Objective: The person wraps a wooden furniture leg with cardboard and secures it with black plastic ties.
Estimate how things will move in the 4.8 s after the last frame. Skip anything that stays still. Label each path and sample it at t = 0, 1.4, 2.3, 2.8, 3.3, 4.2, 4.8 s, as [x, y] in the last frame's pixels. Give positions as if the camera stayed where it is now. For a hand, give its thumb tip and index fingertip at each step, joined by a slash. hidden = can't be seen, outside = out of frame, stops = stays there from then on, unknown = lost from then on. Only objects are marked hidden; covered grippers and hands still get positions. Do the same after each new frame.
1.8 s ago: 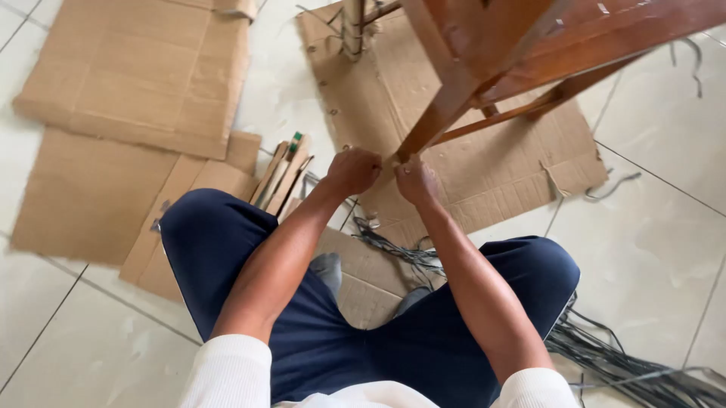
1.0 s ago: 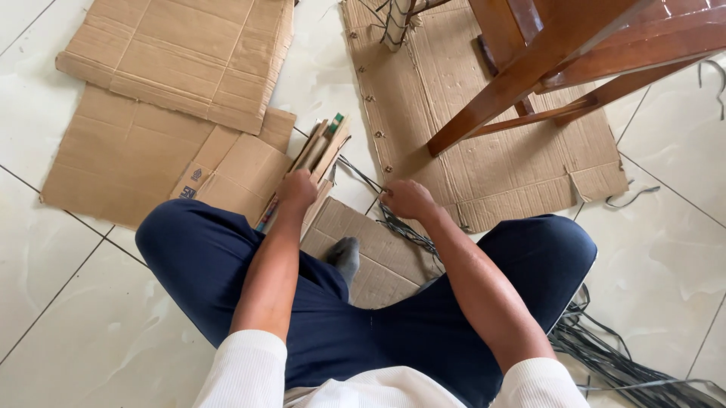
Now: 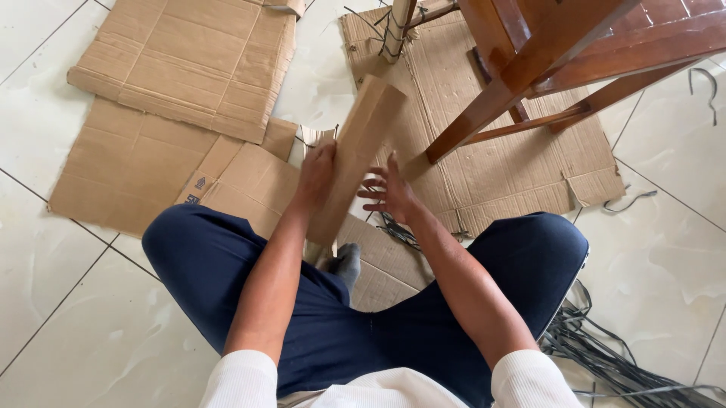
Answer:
folded cardboard sleeve: [355, 159] [464, 164] [468, 154] [467, 130] [481, 129] stops
left hand: [330, 144]/[342, 152] [458, 169]/[453, 141] [461, 152]/[449, 125] [456, 138]/[456, 98] [455, 128]/[452, 82] [476, 150]/[477, 97] [478, 150]/[478, 112]
right hand: [394, 154]/[365, 170] [439, 194]/[453, 169] [450, 174]/[469, 157] [474, 148]/[482, 135] [470, 144]/[480, 134] [473, 142]/[482, 136] [483, 154]/[486, 144]

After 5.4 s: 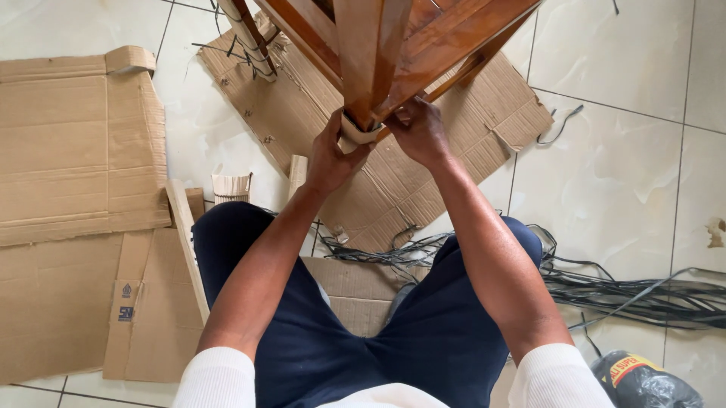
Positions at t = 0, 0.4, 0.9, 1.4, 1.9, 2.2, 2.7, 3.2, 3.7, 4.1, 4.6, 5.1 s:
right hand: [384, 116]/[383, 101] [381, 120]/[380, 108] [376, 131]/[372, 119] [371, 131]/[373, 125] [376, 119]/[372, 109] [377, 117]/[375, 109] [379, 114]/[374, 104] [396, 118]/[376, 105] [351, 172]/[358, 138] [352, 171]/[355, 152] [355, 173]/[366, 145] [357, 172]/[365, 152]

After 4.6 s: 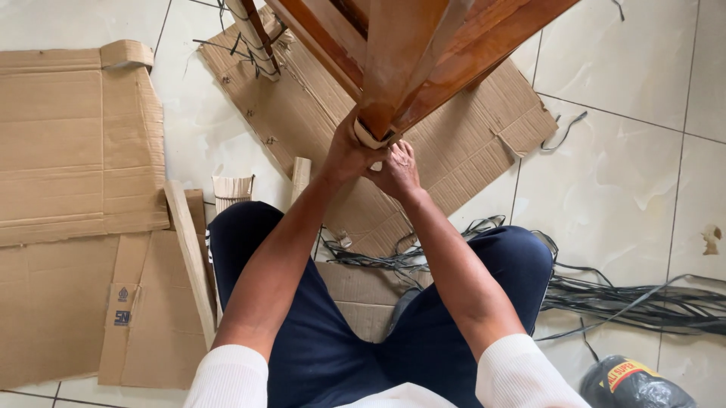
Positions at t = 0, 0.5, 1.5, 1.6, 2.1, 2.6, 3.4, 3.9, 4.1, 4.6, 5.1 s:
folded cardboard sleeve: [370, 141] [372, 143] [363, 154] [364, 155] [363, 165] [365, 165] [357, 156] [360, 151] [361, 151] stops
left hand: [389, 152]/[378, 105] [391, 154]/[380, 109] [382, 167]/[380, 144] [381, 168]/[378, 143] [376, 171]/[372, 152] [379, 169]/[378, 153] [377, 163]/[374, 145] [382, 159]/[376, 142] [394, 148]/[370, 125] [385, 160]/[377, 142] [384, 161]/[382, 138]
right hand: [362, 172]/[375, 143] [364, 170]/[373, 151] [364, 177]/[390, 154] [359, 175]/[395, 146] [353, 178]/[375, 140] [360, 174]/[387, 144] [354, 175]/[367, 142] [362, 171]/[370, 152] [363, 173]/[370, 152] [361, 169]/[366, 161] [401, 162]/[397, 134]

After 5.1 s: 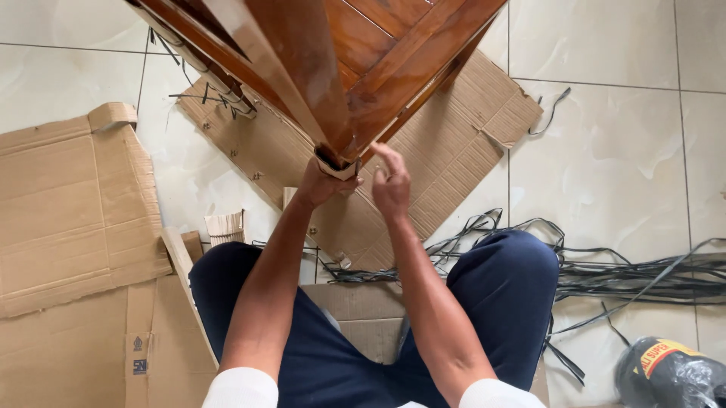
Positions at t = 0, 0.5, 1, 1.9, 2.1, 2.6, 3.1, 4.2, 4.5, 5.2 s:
folded cardboard sleeve: [338, 171] [332, 175] [324, 171] [325, 179] [325, 175] [324, 174] [312, 197] [351, 210] stops
left hand: [360, 182]/[354, 158] [348, 173]/[349, 158] [351, 187]/[339, 164] [328, 170]/[337, 163] [322, 167]/[333, 160] [334, 175]/[330, 160] [325, 189]/[295, 150] [397, 264]/[401, 256] [390, 271]/[389, 262] [402, 263]/[404, 257]
right hand: [381, 177]/[371, 150] [314, 176]/[322, 156] [313, 174]/[311, 157] [303, 174]/[314, 161] [305, 172]/[317, 157] [303, 173]/[323, 151] [319, 191]/[340, 154] [453, 235]/[460, 225] [455, 244]/[461, 234] [474, 241]/[477, 235]

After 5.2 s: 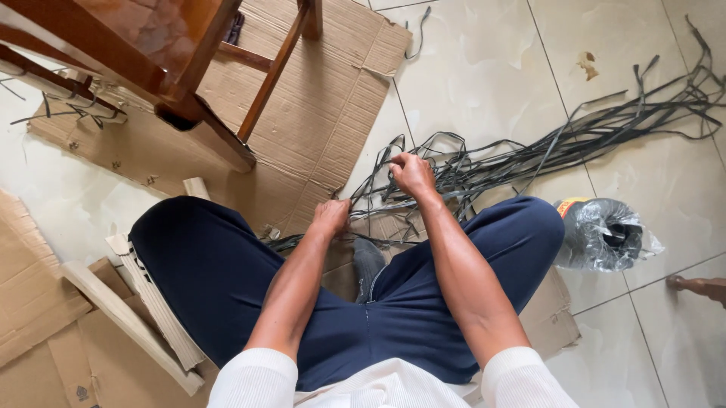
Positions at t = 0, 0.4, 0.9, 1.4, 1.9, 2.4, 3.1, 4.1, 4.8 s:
black plastic tie: hidden hidden [389, 151] [369, 133] [369, 148] [379, 130] [383, 137] [378, 111] [335, 131]
left hand: [344, 214]/[345, 209] [354, 206]/[354, 199] [338, 154]/[339, 155] [339, 143]/[344, 141] [361, 158]/[366, 161] [363, 169]/[366, 171] [348, 186]/[345, 183] [217, 152]/[171, 137] [259, 122]/[219, 92]
right hand: [392, 165]/[394, 159] [370, 212]/[369, 208] [398, 144]/[397, 145] [376, 142]/[369, 144] [377, 125]/[375, 130] [396, 70]/[391, 78] [389, 48]/[383, 58] [303, 78]/[316, 82] [271, 101]/[283, 100]

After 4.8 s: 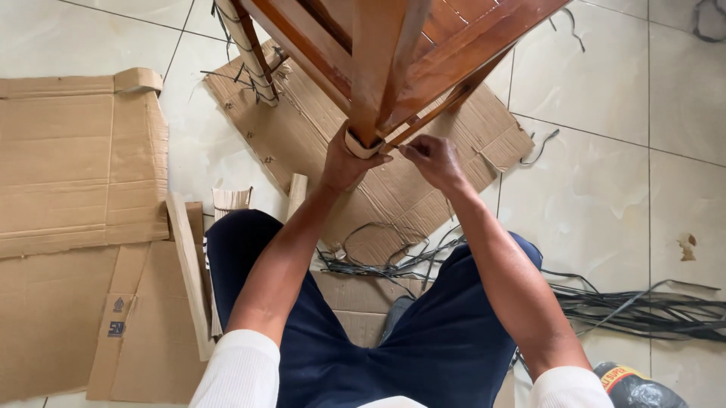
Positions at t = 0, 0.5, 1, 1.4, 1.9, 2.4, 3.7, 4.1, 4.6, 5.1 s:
black plastic tie: [437, 193] [389, 164] [378, 151] [375, 152] [373, 156] [401, 182] [322, 133] [323, 151] [361, 150] [359, 162]
left hand: [391, 159]/[371, 124] [384, 162]/[369, 126] [372, 161]/[365, 124] [375, 165]/[368, 133] [377, 150]/[351, 125] [380, 150]/[355, 127] [337, 134]/[344, 118] [340, 142]/[341, 139] [353, 153]/[348, 143] [357, 161]/[356, 161]
right hand: [402, 147]/[408, 150] [371, 164]/[372, 144] [374, 158]/[372, 143] [369, 158]/[370, 147] [365, 165]/[369, 142] [385, 132]/[383, 126] [353, 145]/[357, 130] [347, 144]/[354, 128] [368, 155]/[375, 144] [365, 177]/[364, 171]

